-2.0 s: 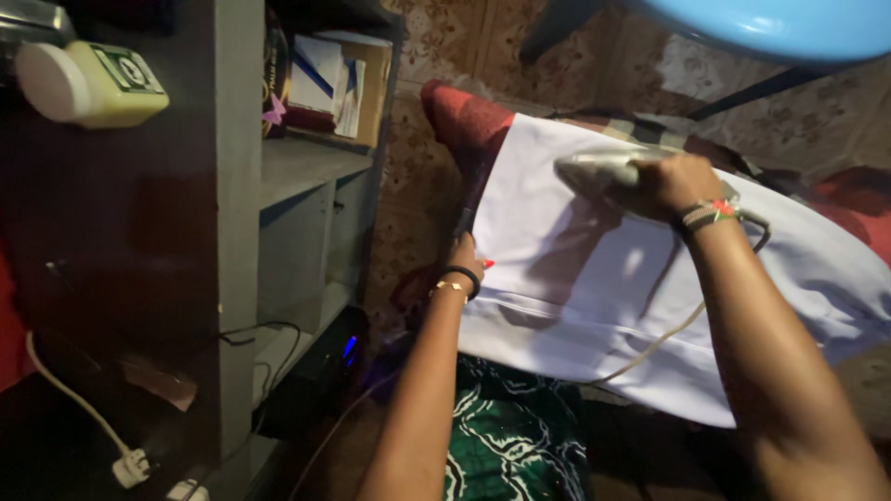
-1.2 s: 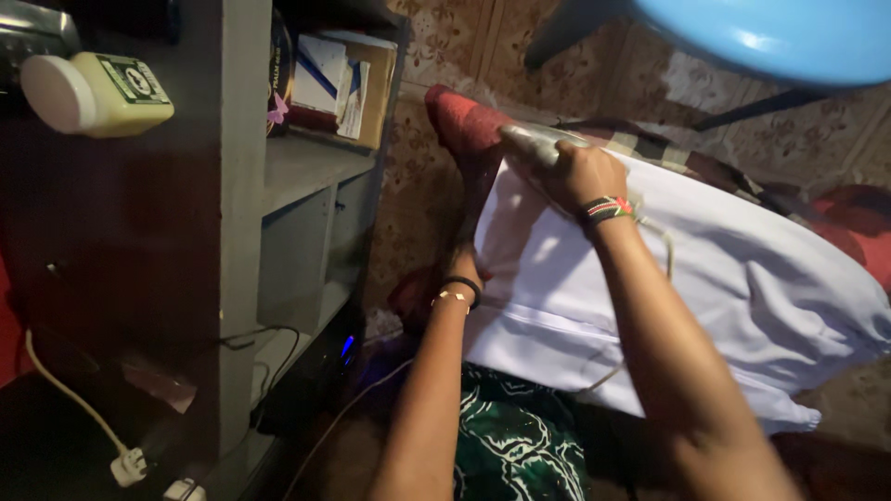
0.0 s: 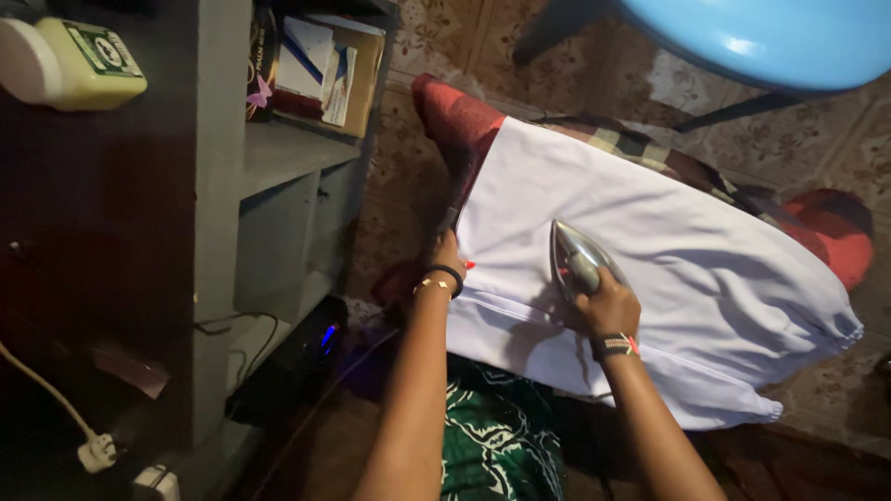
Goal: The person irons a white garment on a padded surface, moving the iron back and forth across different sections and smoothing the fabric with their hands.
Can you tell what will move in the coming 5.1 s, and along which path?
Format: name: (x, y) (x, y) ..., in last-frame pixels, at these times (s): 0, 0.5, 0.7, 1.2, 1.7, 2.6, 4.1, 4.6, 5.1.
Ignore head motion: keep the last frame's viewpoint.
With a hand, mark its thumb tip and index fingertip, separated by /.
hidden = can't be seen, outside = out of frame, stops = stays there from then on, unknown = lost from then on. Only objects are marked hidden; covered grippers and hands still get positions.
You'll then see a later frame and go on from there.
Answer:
silver and grey electric iron: (582, 267) (565, 172) (519, 204) (535, 166) (634, 257) (552, 212) (686, 295) (727, 246) (741, 294)
left hand: (466, 262)/(451, 232) (465, 263)/(445, 229) (472, 264)/(456, 236) (465, 266)/(447, 236) (464, 263)/(441, 225) (472, 266)/(443, 233) (456, 246)/(442, 241) (452, 246)/(440, 234) (622, 337)/(639, 288)
right hand: (581, 291)/(594, 271) (562, 192)/(580, 181) (504, 210)/(521, 201) (532, 185)/(550, 170) (632, 290)/(647, 261) (548, 227)/(564, 219) (707, 277)/(712, 290) (722, 238)/(737, 248) (749, 279)/(760, 280)

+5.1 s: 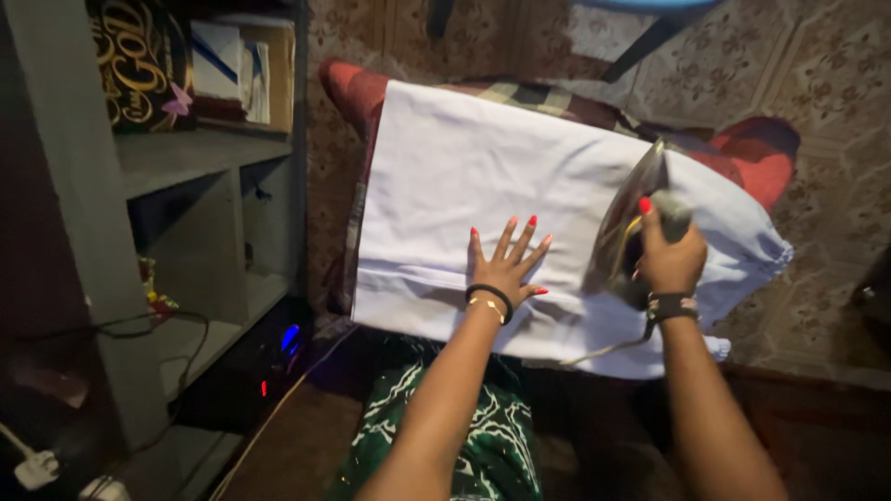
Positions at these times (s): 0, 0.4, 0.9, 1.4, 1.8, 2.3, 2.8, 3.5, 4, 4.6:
silver and grey electric iron: (640, 227) (610, 176) (616, 203) (602, 202) (519, 170) (639, 191) (510, 157) (639, 188) (563, 179) (492, 134)
left hand: (543, 291)/(550, 238) (540, 308)/(542, 262) (537, 304)/(547, 256) (539, 307)/(542, 265) (535, 310)/(539, 265) (536, 307)/(545, 257) (534, 306)/(541, 262) (534, 305)/(544, 253) (535, 309)/(538, 265) (537, 311)/(545, 260)
right hand: (643, 209)/(659, 210) (591, 201)/(604, 174) (606, 216)/(609, 198) (592, 225)/(589, 199) (504, 190)/(516, 173) (638, 206)/(649, 186) (490, 175)/(503, 159) (618, 193)/(648, 185) (550, 200)/(558, 179) (496, 136)/(495, 137)

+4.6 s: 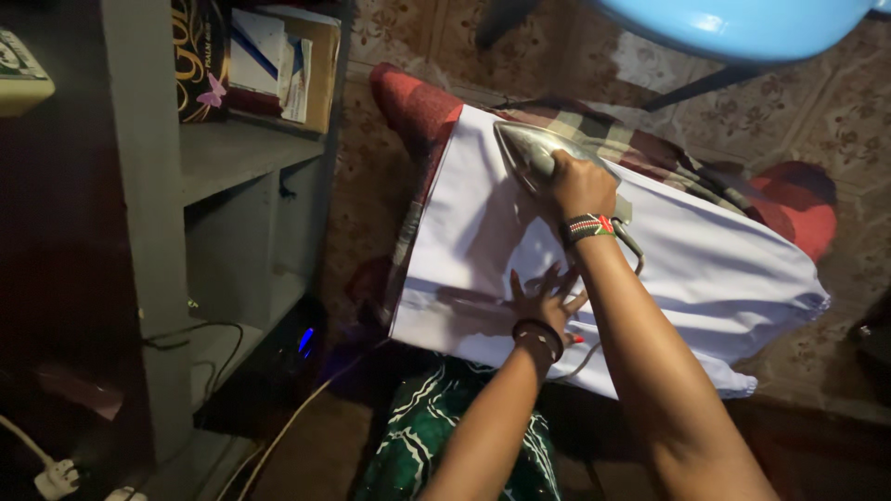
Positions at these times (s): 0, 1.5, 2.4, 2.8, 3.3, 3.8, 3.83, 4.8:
silver and grey electric iron: (553, 164) (657, 243) (660, 265) (710, 270) (687, 257) (698, 269) (688, 267) (669, 386)
left hand: (578, 343)/(588, 291) (558, 343)/(584, 288) (534, 322)/(577, 297) (534, 323)/(586, 292) (531, 321)/(583, 291) (535, 316)/(582, 291) (537, 315)/(582, 291) (568, 273)/(584, 230)
right hand: (557, 167)/(555, 166) (655, 239)/(672, 246) (702, 257)/(679, 266) (792, 270)/(742, 276) (731, 242)/(719, 252) (773, 274)/(717, 278) (762, 270)/(706, 275) (676, 392)/(678, 385)

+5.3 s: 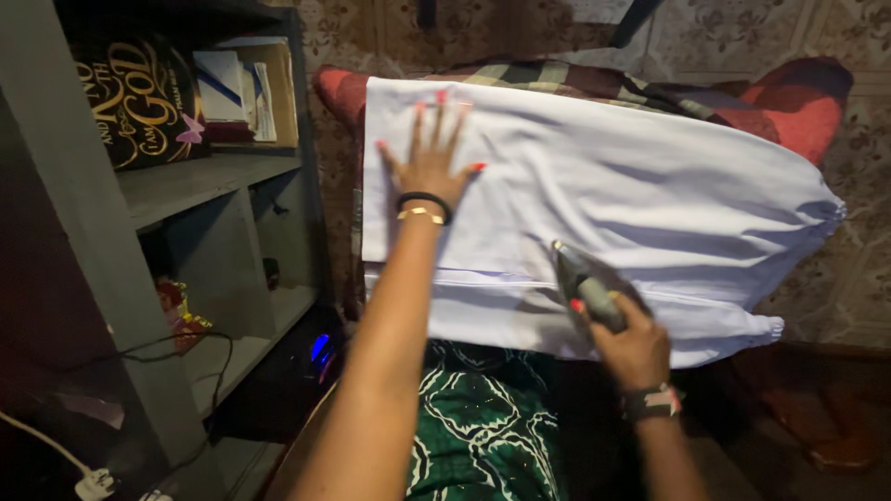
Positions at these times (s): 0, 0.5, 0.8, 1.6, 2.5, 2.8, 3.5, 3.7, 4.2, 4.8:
silver and grey electric iron: (596, 295) (597, 214) (473, 213) (674, 204) (454, 183) (536, 235) (543, 277) (552, 341) (528, 321) (426, 294)
left hand: (482, 171)/(466, 109) (384, 210)/(337, 193) (377, 217)/(356, 215) (389, 223)/(355, 206) (390, 219)/(358, 203) (388, 222)/(360, 208) (384, 221)/(358, 208) (381, 221)/(354, 206) (381, 234)/(362, 240) (365, 261)/(354, 261)
right hand: (591, 318)/(613, 295) (575, 208)/(604, 207) (454, 233)/(463, 212) (677, 175)/(694, 175) (441, 198)/(452, 173) (528, 261)/(531, 238) (542, 313)/(552, 273) (545, 388)/(542, 339) (506, 349)/(514, 325) (401, 310)/(412, 295)

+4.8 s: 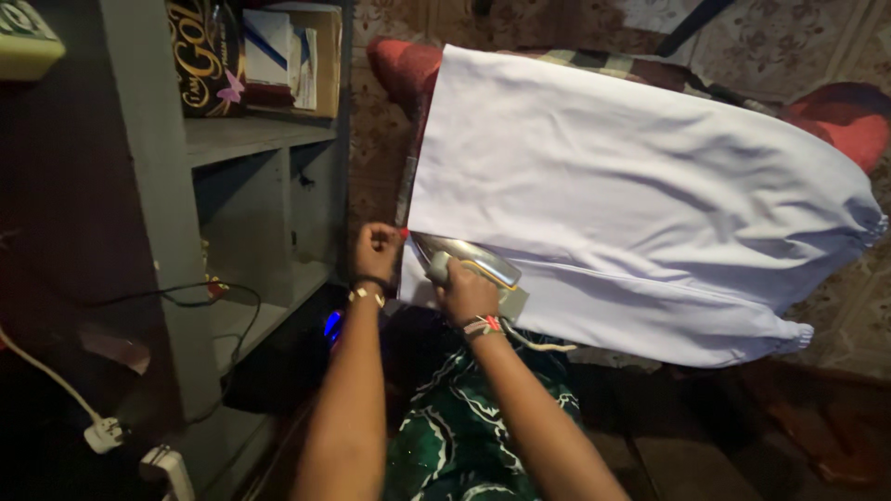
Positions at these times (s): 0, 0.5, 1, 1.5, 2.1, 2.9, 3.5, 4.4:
silver and grey electric iron: (466, 273) (597, 314) (565, 257) (456, 259) (462, 261) (455, 265) (484, 271) (582, 322)
white garment: (626, 209) (626, 209) (606, 206) stops
left hand: (406, 234)/(394, 233) (443, 269)/(450, 258) (442, 325)/(452, 319) (441, 330)/(441, 333) (445, 338)/(446, 340) (449, 345)/(449, 348) (451, 345)/(455, 345) (430, 257)/(436, 252)
right hand: (440, 286)/(453, 272) (590, 344)/(597, 309) (550, 270)/(548, 267) (437, 275)/(437, 270) (443, 273)/(439, 262) (435, 278)/(435, 266) (470, 287)/(472, 278) (565, 346)/(569, 317)

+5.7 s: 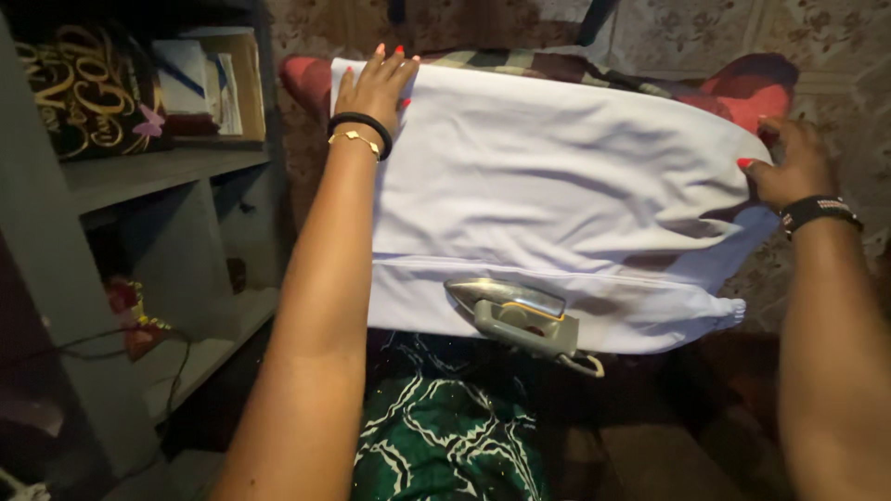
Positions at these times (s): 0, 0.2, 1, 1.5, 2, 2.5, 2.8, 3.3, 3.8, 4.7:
white garment: (550, 209) (551, 210) (529, 238) (524, 247) (528, 248) (530, 251) (525, 253) (532, 256) (530, 256) (524, 252)
left hand: (400, 99)/(410, 55) (398, 105)/(405, 51) (330, 180)/(347, 163) (327, 232)/(336, 222) (338, 237)/(336, 242) (335, 242)/(335, 241) (314, 251)/(330, 236) (327, 250)/(336, 245) (316, 252)/(324, 245) (319, 262)/(330, 247)
right hand: (746, 162)/(768, 128) (742, 175)/(780, 125) (755, 257)/(765, 263) (734, 271)/(742, 270) (730, 293)/(733, 282) (754, 258)/(753, 264) (770, 240)/(767, 238) (754, 272)/(761, 270) (745, 285)/(763, 283) (674, 279)/(679, 231)

